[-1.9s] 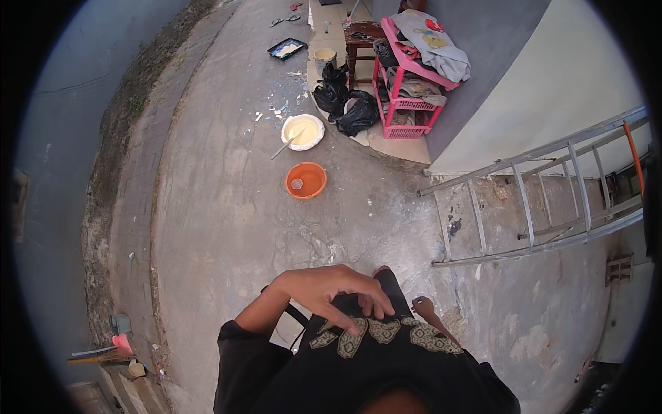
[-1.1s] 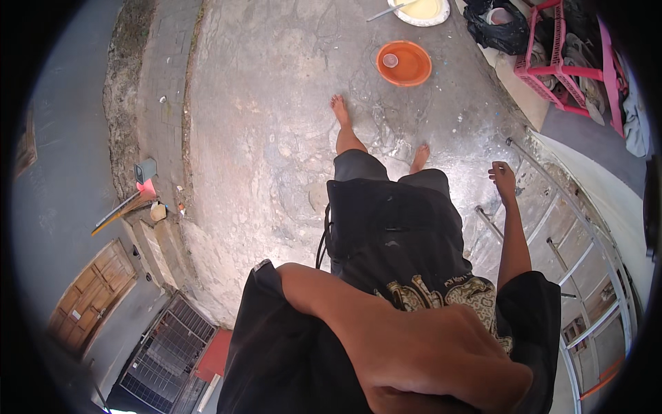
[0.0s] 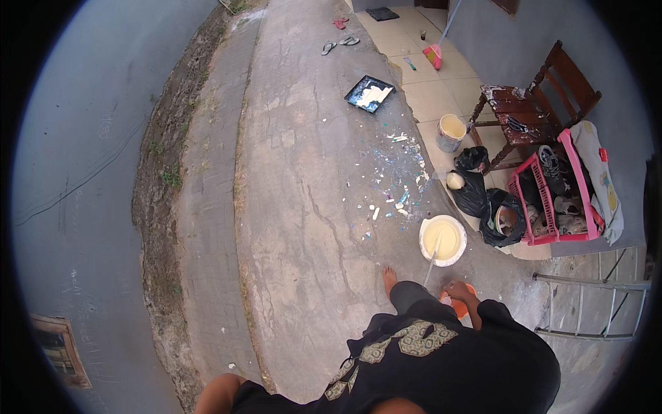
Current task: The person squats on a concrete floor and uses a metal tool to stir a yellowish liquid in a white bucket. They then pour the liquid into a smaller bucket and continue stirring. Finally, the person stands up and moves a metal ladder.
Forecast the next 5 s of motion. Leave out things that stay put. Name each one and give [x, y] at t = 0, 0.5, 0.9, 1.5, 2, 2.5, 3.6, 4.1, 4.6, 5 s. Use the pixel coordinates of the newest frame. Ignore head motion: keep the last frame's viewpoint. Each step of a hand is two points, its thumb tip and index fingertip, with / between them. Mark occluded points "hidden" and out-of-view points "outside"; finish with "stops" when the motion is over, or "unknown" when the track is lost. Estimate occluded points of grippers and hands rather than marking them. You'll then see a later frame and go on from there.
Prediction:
left hand: outside [100, 165]/[98, 173] [152, 56]/[152, 56] outside [301, 80]/[307, 83] [320, 87]/[316, 91] [422, 118]/[418, 118] [441, 142]/[432, 145] [449, 121]/[444, 123] [441, 118]/[440, 120]
right hand: [445, 288]/[448, 287] [228, 151]/[227, 149] [165, 83]/[160, 91] outside/[226, 0] [318, 98]/[323, 101] [327, 115]/[327, 126] [388, 186]/[384, 190] [416, 269]/[404, 274] [443, 279]/[441, 276] [433, 264]/[432, 263]

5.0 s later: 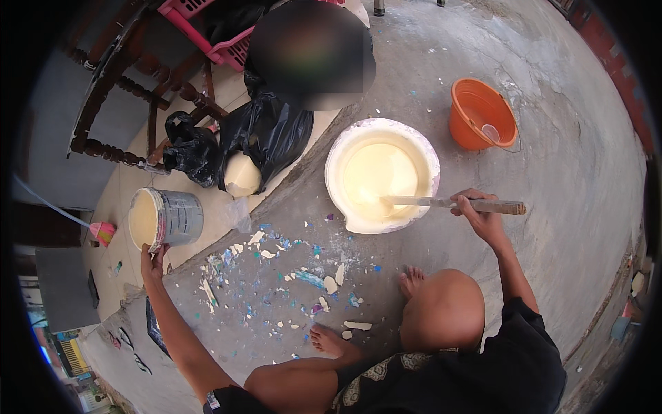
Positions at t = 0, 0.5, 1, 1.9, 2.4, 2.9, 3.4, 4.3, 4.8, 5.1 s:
long flat stirring stick: [453, 204] [427, 199] [455, 203] [448, 209] [438, 206] stops
paint bucket with red and white label: [165, 218] [216, 276] [296, 240] [293, 233] [258, 259] [283, 273] [276, 271] [286, 273] [286, 261] [299, 272]
left hand: [148, 243]/[155, 243] [185, 307]/[188, 295] [269, 264]/[266, 262] [278, 260]/[267, 252] [265, 314]/[234, 303] [289, 322]/[268, 312] [251, 312]/[234, 290] [292, 322]/[282, 320] [286, 309]/[259, 290] [272, 302]/[259, 281]
right hand: [461, 199]/[455, 201] [440, 202]/[435, 199] [467, 206]/[461, 203] [476, 204]/[465, 204] [420, 270]/[410, 261] [334, 272]/[316, 235] [324, 271]/[318, 238] [333, 283]/[316, 252] [327, 274]/[315, 239] [364, 269]/[356, 253]

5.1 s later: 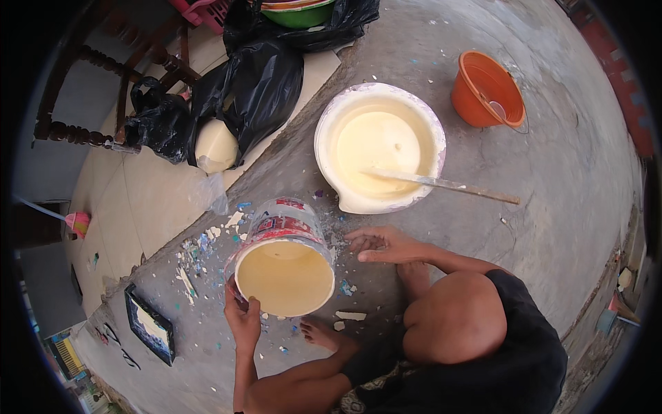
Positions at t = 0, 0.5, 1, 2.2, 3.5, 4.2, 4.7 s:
white plastic basin with spout: [380, 148] [380, 148] [380, 148] [380, 148] [375, 145] [382, 145] [347, 162]
long flat stirring stick: [443, 184] [444, 177] [441, 144] [470, 161] [424, 129] [436, 104] [409, 70]
paint bucket with red and white label: [284, 259] [269, 227] stops
left hand: [255, 296]/[238, 271] [252, 265]/[240, 250] [347, 281]/[337, 247] [366, 222]/[360, 212] [367, 206]/[354, 194] [396, 232]/[382, 214] [380, 269]/[374, 245]
right hand: [360, 254]/[350, 234] [438, 161]/[434, 164] [444, 130]/[448, 123] [458, 152]/[456, 155] [426, 109]/[422, 111] [437, 70]/[432, 77] [390, 42]/[386, 46]

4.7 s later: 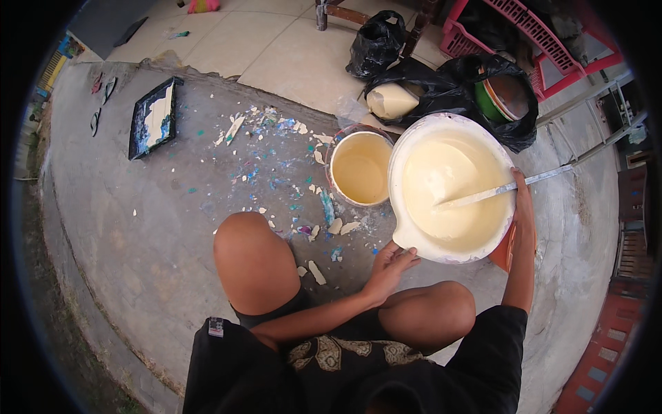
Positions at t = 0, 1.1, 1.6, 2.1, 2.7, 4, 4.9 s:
white plastic basin with spout: [453, 188] [447, 185] [450, 185] [450, 182] [448, 177] [411, 148] [395, 154]
long flat stirring stick: [507, 187] [511, 171] [514, 171] [510, 166] [512, 158] [417, 92] [370, 98]
left hand: [413, 250]/[416, 238] [405, 252]/[412, 250] [404, 250]/[413, 253] [402, 248]/[411, 246] [403, 244]/[410, 241] [409, 230]/[419, 232] [408, 232]/[419, 233]
right hand: [515, 168]/[508, 167] [514, 147]/[513, 148] [517, 145]/[519, 148] [518, 137]/[515, 142] [517, 130]/[515, 134] [387, 80]/[422, 80] [350, 95]/[383, 83]

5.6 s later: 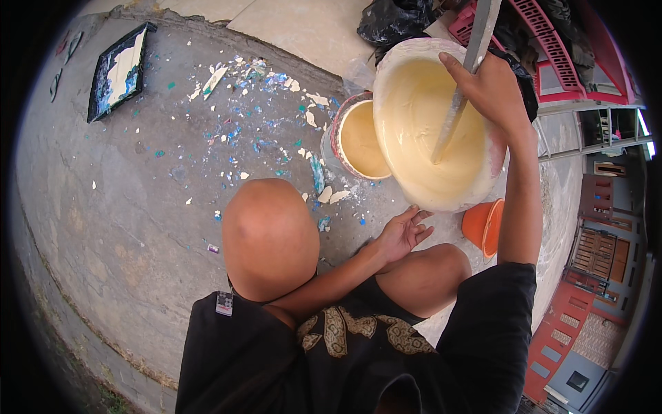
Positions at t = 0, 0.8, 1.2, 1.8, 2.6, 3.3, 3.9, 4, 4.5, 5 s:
white plastic basin with spout: [438, 126] [444, 138] [443, 141] [444, 144] [446, 147] [446, 148] [445, 146] [444, 145] [451, 138] [454, 139]
long flat stirring stick: [465, 81] [520, 182] [506, 174] [500, 184] [499, 197] [506, 184] [526, 211] [516, 219] [514, 231] [506, 222]
left hand: [415, 206]/[424, 208] [404, 195]/[403, 184] [406, 196]/[404, 185] [408, 199]/[404, 184] [408, 199]/[404, 187] [408, 200]/[404, 186] [403, 198]/[402, 188] [402, 198]/[401, 187] [406, 197]/[405, 181] [407, 195]/[407, 184]
right hand: [446, 59]/[470, 75] [514, 161]/[511, 158] [503, 162]/[502, 159] [502, 179]/[505, 179] [507, 194]/[508, 198] [510, 184]/[510, 187] [529, 209]/[534, 212] [513, 214]/[519, 214] [511, 226]/[518, 227] [503, 216]/[509, 215]

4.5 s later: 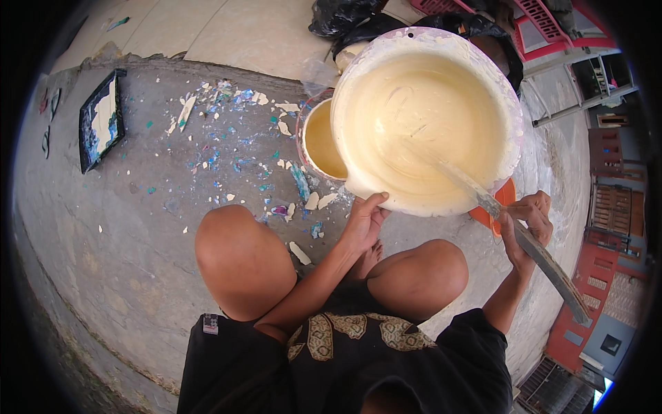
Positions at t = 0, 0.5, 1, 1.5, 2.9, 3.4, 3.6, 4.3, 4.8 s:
white plastic basin with spout: [426, 122] [429, 122] [432, 124] [428, 123] [407, 118] [408, 118] [409, 118] [409, 115] [411, 113]
long flat stirring stick: [507, 219] [496, 210] [501, 198] [532, 209] [458, 191] [458, 191] [456, 197] [450, 214] [426, 225]
left hand: [386, 194]/[384, 177] [386, 193]/[387, 179] [384, 194]/[386, 178] [385, 192]/[390, 180] [388, 194]/[401, 182] stops
right hand: [504, 214]/[511, 214] [493, 204]/[500, 201] [500, 192]/[506, 191] [515, 183]/[522, 189] [432, 166]/[439, 169] [433, 164]/[440, 170] unknown

